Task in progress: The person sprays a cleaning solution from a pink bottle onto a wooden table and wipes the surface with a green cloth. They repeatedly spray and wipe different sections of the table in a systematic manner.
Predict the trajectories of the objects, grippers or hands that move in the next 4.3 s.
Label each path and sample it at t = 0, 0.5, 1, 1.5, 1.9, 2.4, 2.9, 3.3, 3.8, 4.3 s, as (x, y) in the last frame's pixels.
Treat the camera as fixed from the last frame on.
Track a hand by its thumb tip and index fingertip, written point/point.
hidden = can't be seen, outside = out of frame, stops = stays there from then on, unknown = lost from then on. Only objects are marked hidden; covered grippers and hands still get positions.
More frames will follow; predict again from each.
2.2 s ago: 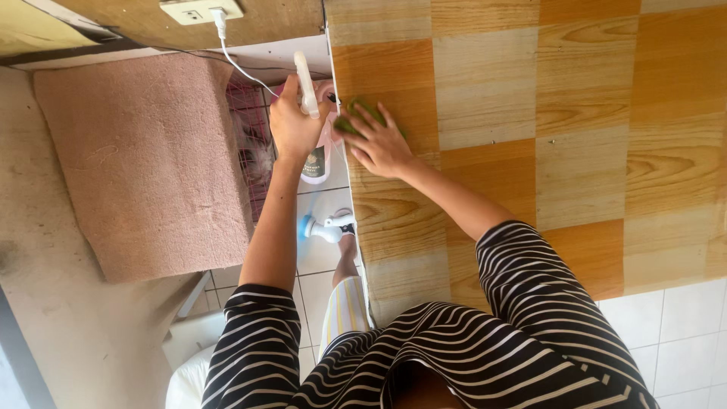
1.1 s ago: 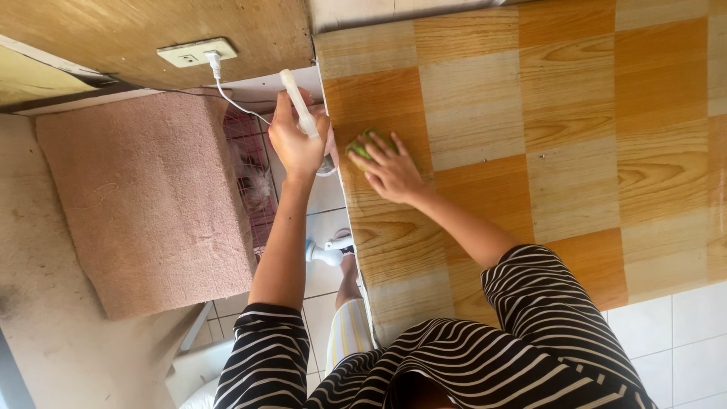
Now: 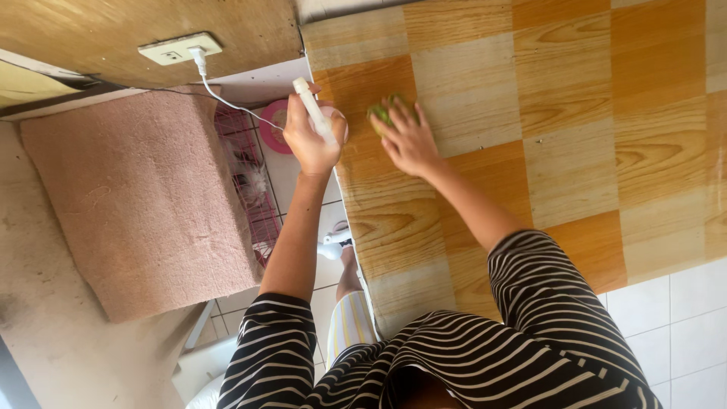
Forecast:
pink spray bottle: (326, 123) (333, 136) (351, 186) (397, 256) (401, 312) (391, 292) (404, 282) (400, 285) (421, 290) (429, 293)
green cloth: (393, 117) (376, 106) (403, 240) (432, 234) (472, 305) (511, 260) (513, 248) (465, 221) (444, 284) (523, 270)
left hand: (334, 111)/(317, 90) (338, 122)/(325, 99) (353, 171)/(335, 166) (413, 247)/(401, 242) (426, 299)/(431, 273) (421, 302)/(422, 283) (436, 293)/(435, 276) (425, 274)/(425, 257) (445, 279)/(443, 262) (452, 288)/(450, 272)
right hand: (382, 136)/(374, 109) (357, 122)/(359, 92) (386, 253)/(380, 230) (413, 252)/(412, 231) (457, 318)/(452, 295) (492, 264)/(502, 244) (492, 242)/(503, 225) (442, 223)/(449, 202) (422, 293)/(422, 281) (500, 270)/(507, 251)

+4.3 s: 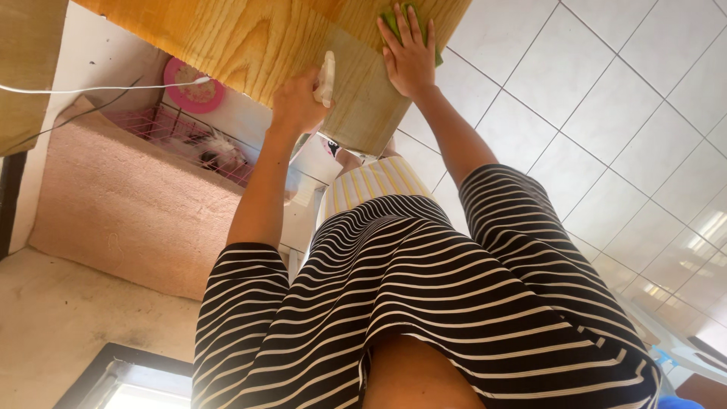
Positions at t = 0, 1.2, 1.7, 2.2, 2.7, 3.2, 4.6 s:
pink spray bottle: (308, 123) (331, 147) (323, 160) (294, 122) (337, 66) (353, 36) (400, 3)
green cloth: (408, 35) (412, 23) (401, 12) (334, 95) (408, 53) outside outside
left hand: (329, 102)/(317, 85) (352, 129)/(343, 109) (351, 141)/(342, 127) (308, 84)/(296, 64) (343, 38)/(335, 9) (360, 20)/outside outside
right hand: (384, 52)/(379, 22) (392, 41)/(389, 11) (379, 31)/(372, 5) (324, 123)/(309, 102) (389, 75)/(377, 53) (426, 15)/outside outside

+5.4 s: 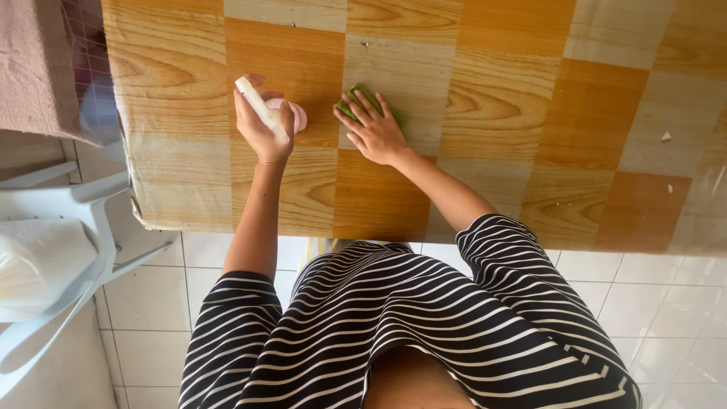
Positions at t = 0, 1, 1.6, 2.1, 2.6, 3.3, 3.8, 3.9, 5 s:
pink spray bottle: (281, 117) (269, 75) outside outside outside outside outside stops
green cloth: (366, 109) (343, 95) outside hidden hidden outside outside outside outside
left hand: (285, 102)/(256, 77) (275, 57)/(243, 28) outside outside outside outside outside outside outside
right hand: (349, 131)/(339, 105) (331, 119)/(314, 95) outside unknown

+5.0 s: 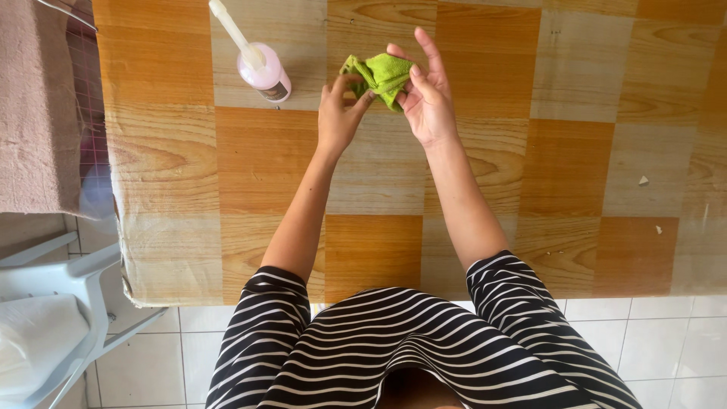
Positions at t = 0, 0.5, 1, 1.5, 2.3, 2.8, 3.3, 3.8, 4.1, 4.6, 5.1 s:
green cloth: (378, 77) (398, 72) (400, 84) (395, 114) (409, 75) (408, 80) (388, 108) (400, 118) (391, 102) (387, 112) (372, 111)
left hand: (372, 96)/(357, 82) (365, 75)/(351, 73) (406, 145)/(397, 140) (347, 93)/(334, 73) (326, 54)/(326, 32) (336, 65)/(335, 71) (381, 96)/(388, 94) (381, 117)/(378, 118) (376, 105)/(365, 96) (362, 104)/(354, 100) (342, 121)/(341, 105)
right hand: (413, 69)/(421, 33) (461, 34)/(461, 7) (486, 56)/(506, 31) (435, 138)/(456, 123) (490, 79)/(491, 60) (476, 68)/(475, 61) (401, 112)/(393, 96) (427, 106)/(417, 105) (421, 108)/(417, 107) (425, 82)/(424, 72) (354, 159)/(360, 137)

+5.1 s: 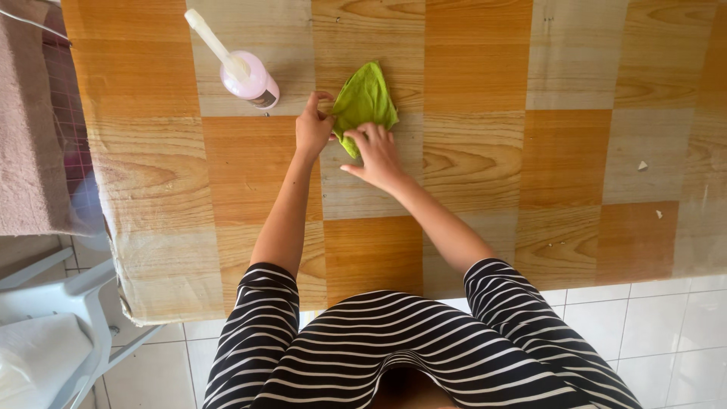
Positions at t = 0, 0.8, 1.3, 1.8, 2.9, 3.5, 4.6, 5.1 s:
pink spray bottle: (248, 77) (248, 77) (220, 39) (265, 57) (150, 6) outside outside outside
green cloth: (363, 107) (353, 93) outside outside outside outside (256, 11) outside
left hand: (333, 118)/(331, 102) (282, 95)/(245, 91) (249, 46)/outside (279, 23)/(281, 0) outside outside outside outside
right hand: (347, 158)/(352, 135) (342, 119)/(327, 94) (301, 18)/outside outside outside outside (242, 33)/outside outside

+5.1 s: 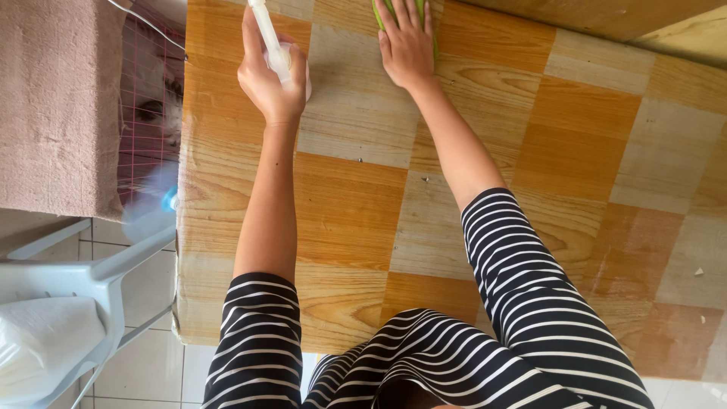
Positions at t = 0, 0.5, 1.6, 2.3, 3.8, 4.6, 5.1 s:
pink spray bottle: (287, 69) (290, 66) (284, 82) (293, 99) (352, 95) (362, 88) (366, 90)
green cloth: (404, 18) (415, 77) (365, 25) (345, 120) (415, 146) (445, 44) (449, 141)
left hand: (292, 46)/(249, 3) (293, 44)/(253, 1) (292, 67)/(259, 24) (301, 87)/(267, 49) (363, 84)/(341, 44) (371, 78)/(351, 38) (377, 82)/(357, 38)
right hand: (380, 33)/outside (397, 95)/(389, 66) (345, 43)/(336, 14) (326, 136)/(320, 106) (400, 160)/(394, 134) (418, 42)/(422, 13) (429, 157)/(424, 131)

